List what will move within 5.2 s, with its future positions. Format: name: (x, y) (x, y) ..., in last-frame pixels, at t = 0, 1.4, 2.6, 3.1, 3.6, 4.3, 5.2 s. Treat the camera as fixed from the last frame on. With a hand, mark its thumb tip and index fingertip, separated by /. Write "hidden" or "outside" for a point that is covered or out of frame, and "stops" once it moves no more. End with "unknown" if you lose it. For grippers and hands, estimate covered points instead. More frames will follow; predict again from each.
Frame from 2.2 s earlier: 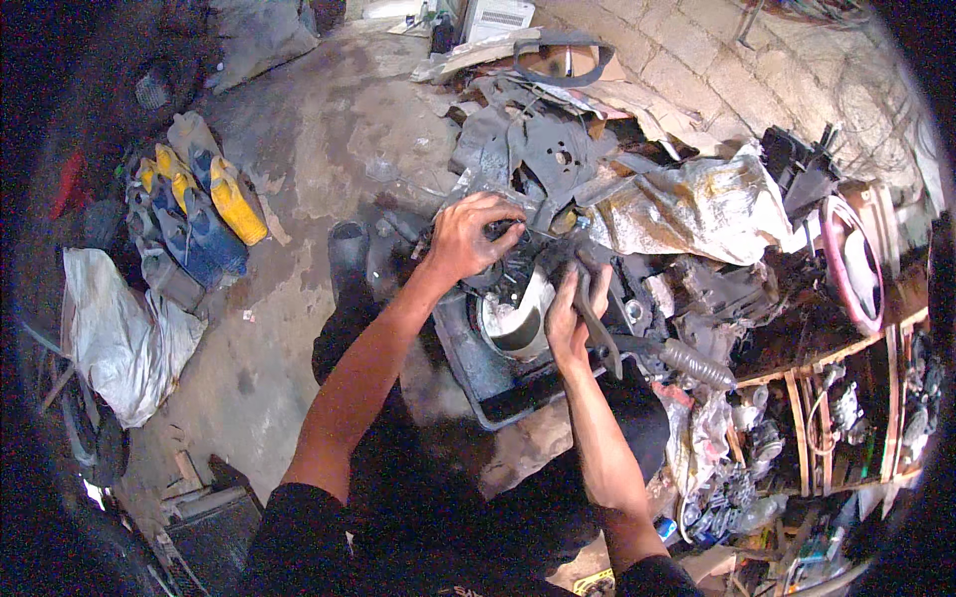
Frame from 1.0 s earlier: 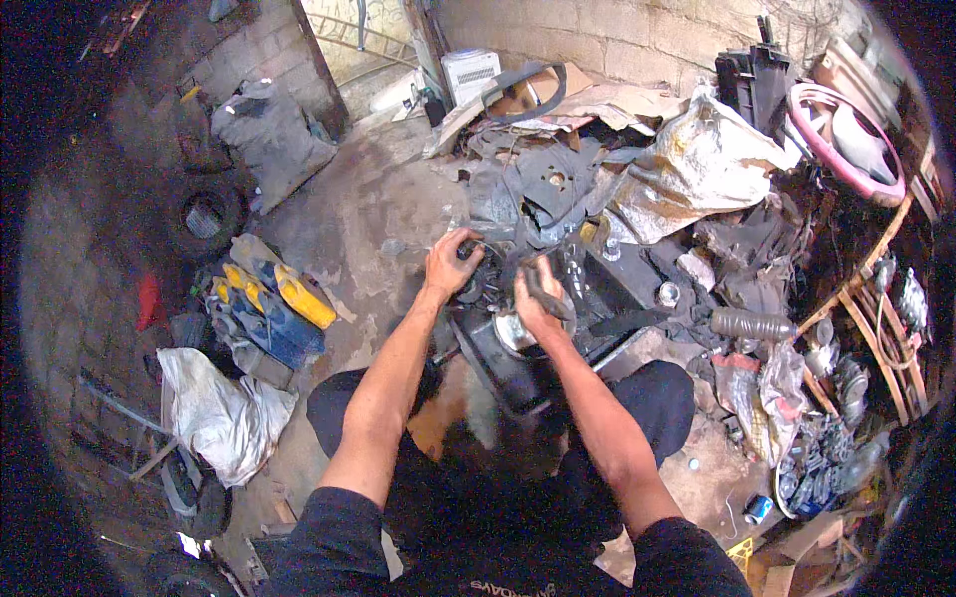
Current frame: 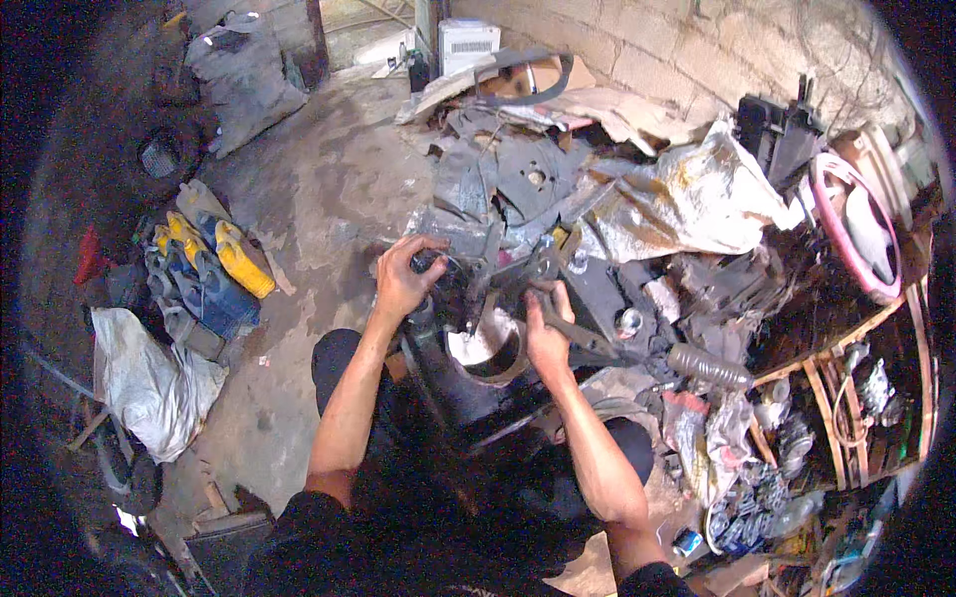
long-handled cleaning brush: (560, 319) (510, 343) (526, 320) (506, 357) (516, 323) (512, 307) (539, 312)
left hand: (438, 263)/(436, 250) (451, 263)/(443, 250) (444, 261)/(440, 248) (451, 257)/(447, 247) (441, 234)/(437, 231) (437, 236)/(434, 233) (449, 243)/(445, 240)
right hand: (524, 297)/(527, 291) (489, 307)/(496, 295) (496, 298)/(509, 281) (488, 317)/(498, 304) (492, 302)/(499, 294) (486, 300)/(501, 293) (499, 293)/(505, 282)

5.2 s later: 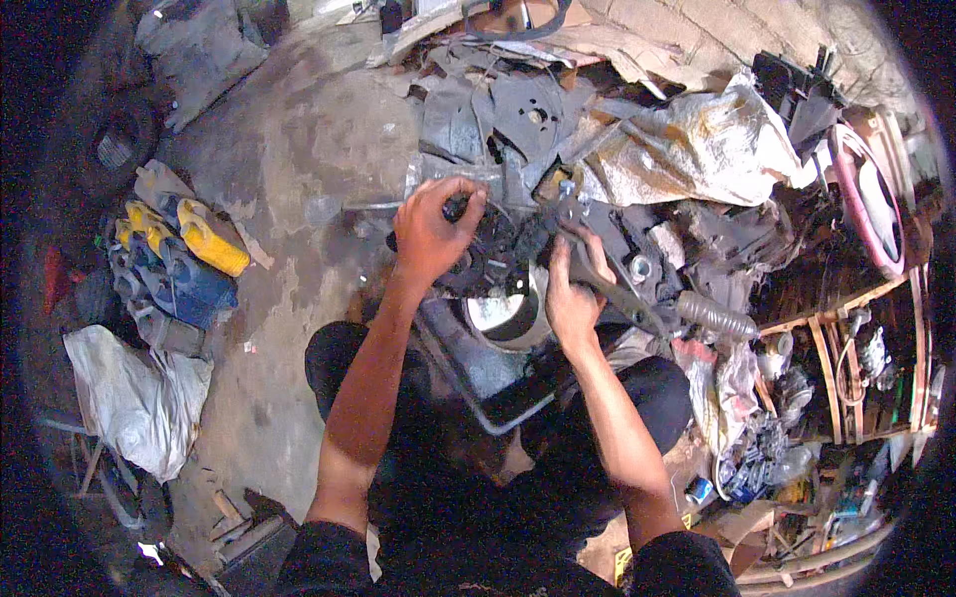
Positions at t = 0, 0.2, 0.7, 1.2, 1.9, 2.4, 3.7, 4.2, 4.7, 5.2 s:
black round clutch pressure plate: (481, 251) (486, 256) (491, 261) (489, 260) (497, 257) (491, 257) (495, 253) (497, 252) (506, 252) (485, 253)
long-handled cleaning brush: (592, 276) (596, 271) (535, 313) (534, 322) (641, 278) (597, 296) (565, 315) (577, 318) (585, 310) (602, 303)
left hand: (481, 195)/(474, 191) (486, 205)/(480, 201) (498, 209)/(491, 198) (502, 208)/(494, 196) (502, 209)/(494, 202) (496, 208)/(489, 201) (495, 209)/(491, 201) (493, 207)/(490, 203) (499, 208)/(497, 204) (485, 205)/(479, 199)
right hand: (543, 254)/(549, 240) (563, 253)/(570, 238) (522, 319)/(527, 302) (522, 331)/(527, 308) (618, 252)/(616, 237) (570, 251)/(604, 230) (536, 273)/(552, 256) (544, 287)/(556, 273) (552, 283)/(565, 268) (576, 257)/(591, 240)

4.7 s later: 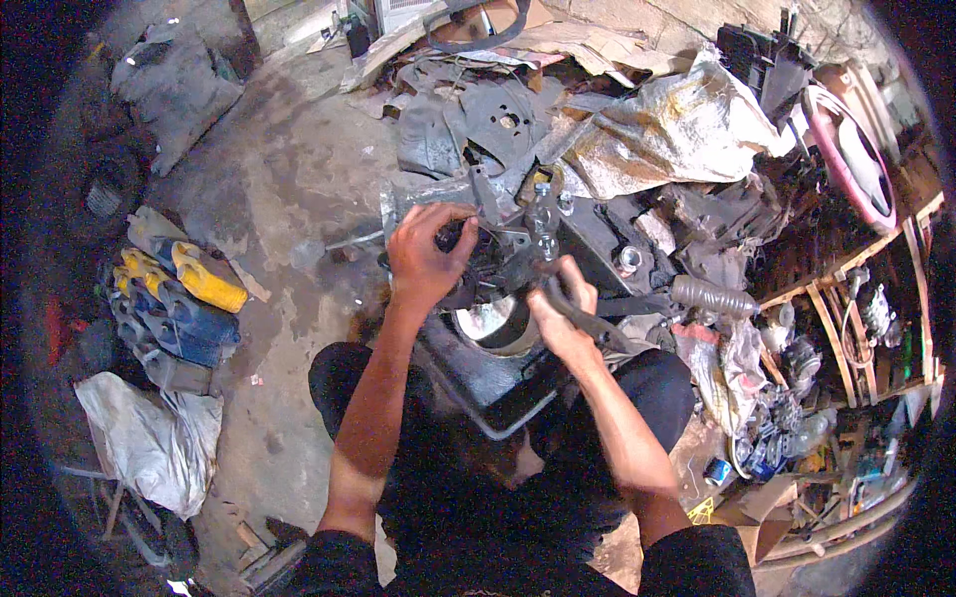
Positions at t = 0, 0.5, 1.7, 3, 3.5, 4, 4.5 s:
black round clutch pressure plate: (481, 263) (462, 266) (442, 259) stops
long-handled cleaning brush: (568, 309) (582, 300) (553, 296) (545, 294) (518, 287) (520, 320) (518, 307)
left hand: (470, 220)/(467, 217) (457, 219)/(450, 214) (422, 198)/(424, 196) (409, 205)/(416, 197) stops
right hand: (532, 286)/(543, 270) (550, 259)/(563, 240) (529, 272)/(538, 256) (522, 253)/(536, 235) (501, 267)/(515, 236) (497, 296)/(511, 265) (494, 296)/(508, 271)

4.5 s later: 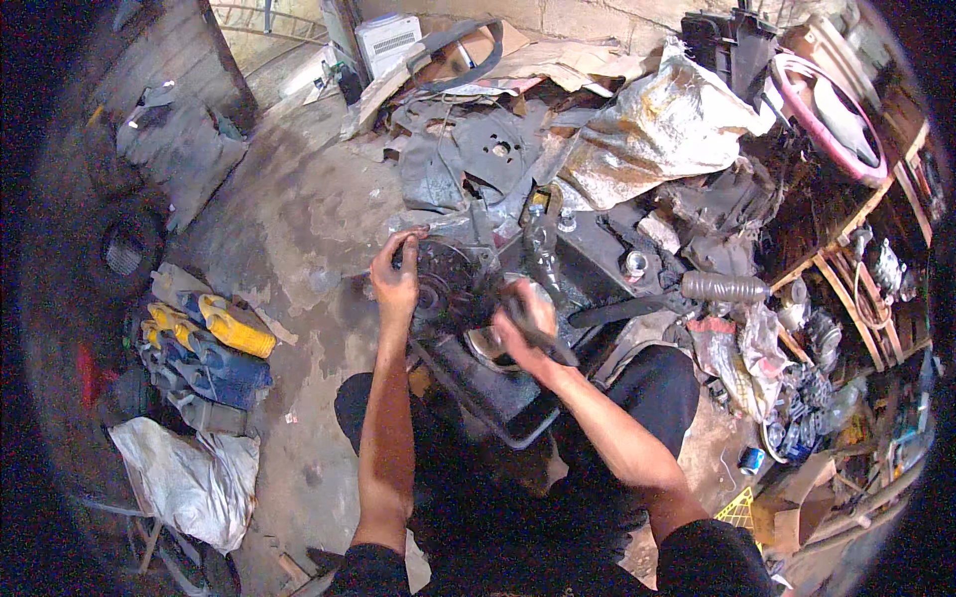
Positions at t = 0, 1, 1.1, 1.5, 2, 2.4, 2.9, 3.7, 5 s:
black round clutch pressure plate: (444, 287) (455, 280) (451, 288) (455, 283) (462, 281) (463, 278) (466, 282) stops
long-handled cleaning brush: (523, 322) (531, 302) (528, 337) (531, 324) (538, 305) (549, 288) (622, 243) (578, 302) (578, 302)
flat dark metal bar: (617, 310) (617, 310) (617, 310) (617, 310) (617, 310) (617, 310) (617, 310) (617, 310) (506, 256)
left hand: (414, 238)/(419, 233) (425, 234)/(429, 230) (422, 238)/(427, 235) (424, 239)/(430, 233) (429, 235)/(434, 228) (430, 235)/(434, 230) (435, 234)/(437, 229) (449, 243)/(444, 233) (461, 235)/(452, 235)
right hand: (499, 314)/(508, 291) (514, 284)/(524, 262) (504, 315)/(510, 294) (506, 301)/(514, 275) (512, 278)/(519, 261) (518, 268)/(523, 247) (588, 241)/(602, 228) (613, 308)/(617, 298) (533, 305)/(540, 279)

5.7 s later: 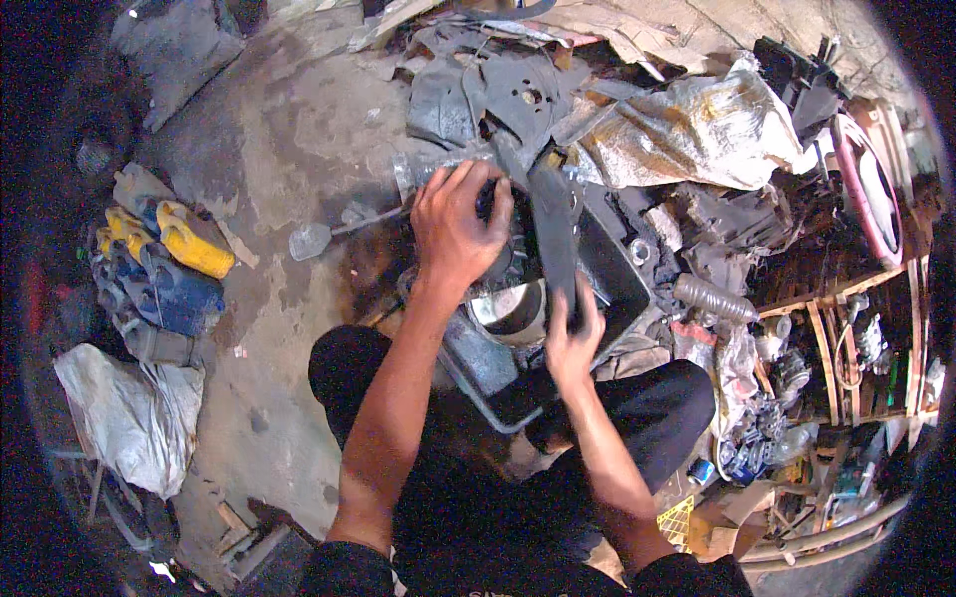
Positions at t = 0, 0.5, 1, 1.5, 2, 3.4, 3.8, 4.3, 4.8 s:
black round clutch pressure plate: (500, 242) (506, 240) (502, 248) (492, 246) (515, 238) (508, 242) (499, 241) (479, 250) (489, 243)
flat dark metal bar: (556, 239) (557, 220) (550, 266) (538, 204) (575, 297) (549, 298) (558, 259) (545, 225) (556, 281)
left hand: (500, 186)/(490, 179) (505, 182)/(494, 171) (507, 216)/(508, 187) (494, 189)/(485, 177) (509, 178)/(500, 171) (510, 179)/(504, 173) (509, 179)/(504, 170) (487, 181)/(484, 175) (492, 180)/(493, 174)
right hand: (555, 293)/(569, 270) (555, 275)/(571, 253) (536, 309)/(555, 286) (533, 275)/(554, 251) (558, 336)/(569, 321) (533, 339)/(546, 321) (534, 312)/(551, 293) (519, 280)/(538, 262) (526, 328)/(543, 307)

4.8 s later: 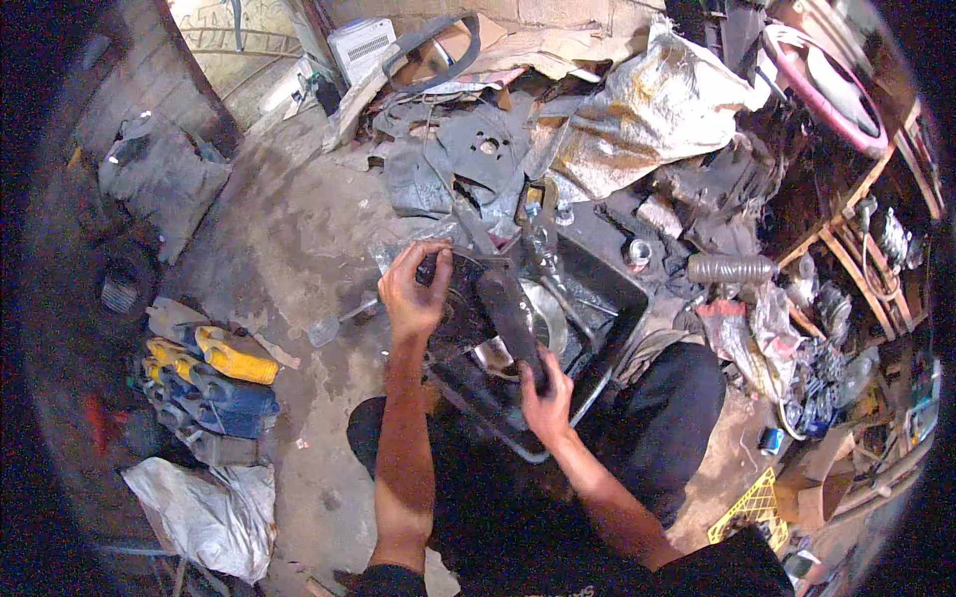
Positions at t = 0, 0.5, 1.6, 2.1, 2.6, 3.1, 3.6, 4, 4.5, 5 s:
flat dark metal bar: (512, 321) (489, 261) (482, 257) (515, 317) (477, 260) (518, 319) (513, 284) (500, 265) (492, 285) (511, 330)
right hand: (520, 365)/(531, 342) (510, 312)/(525, 288) (501, 309)/(513, 283) (519, 350)/(533, 329) (504, 323)/(517, 295) (524, 358)/(534, 335) (524, 340)/(534, 319) (512, 327)/(528, 306) (507, 336)/(518, 317) (518, 366)/(526, 347)

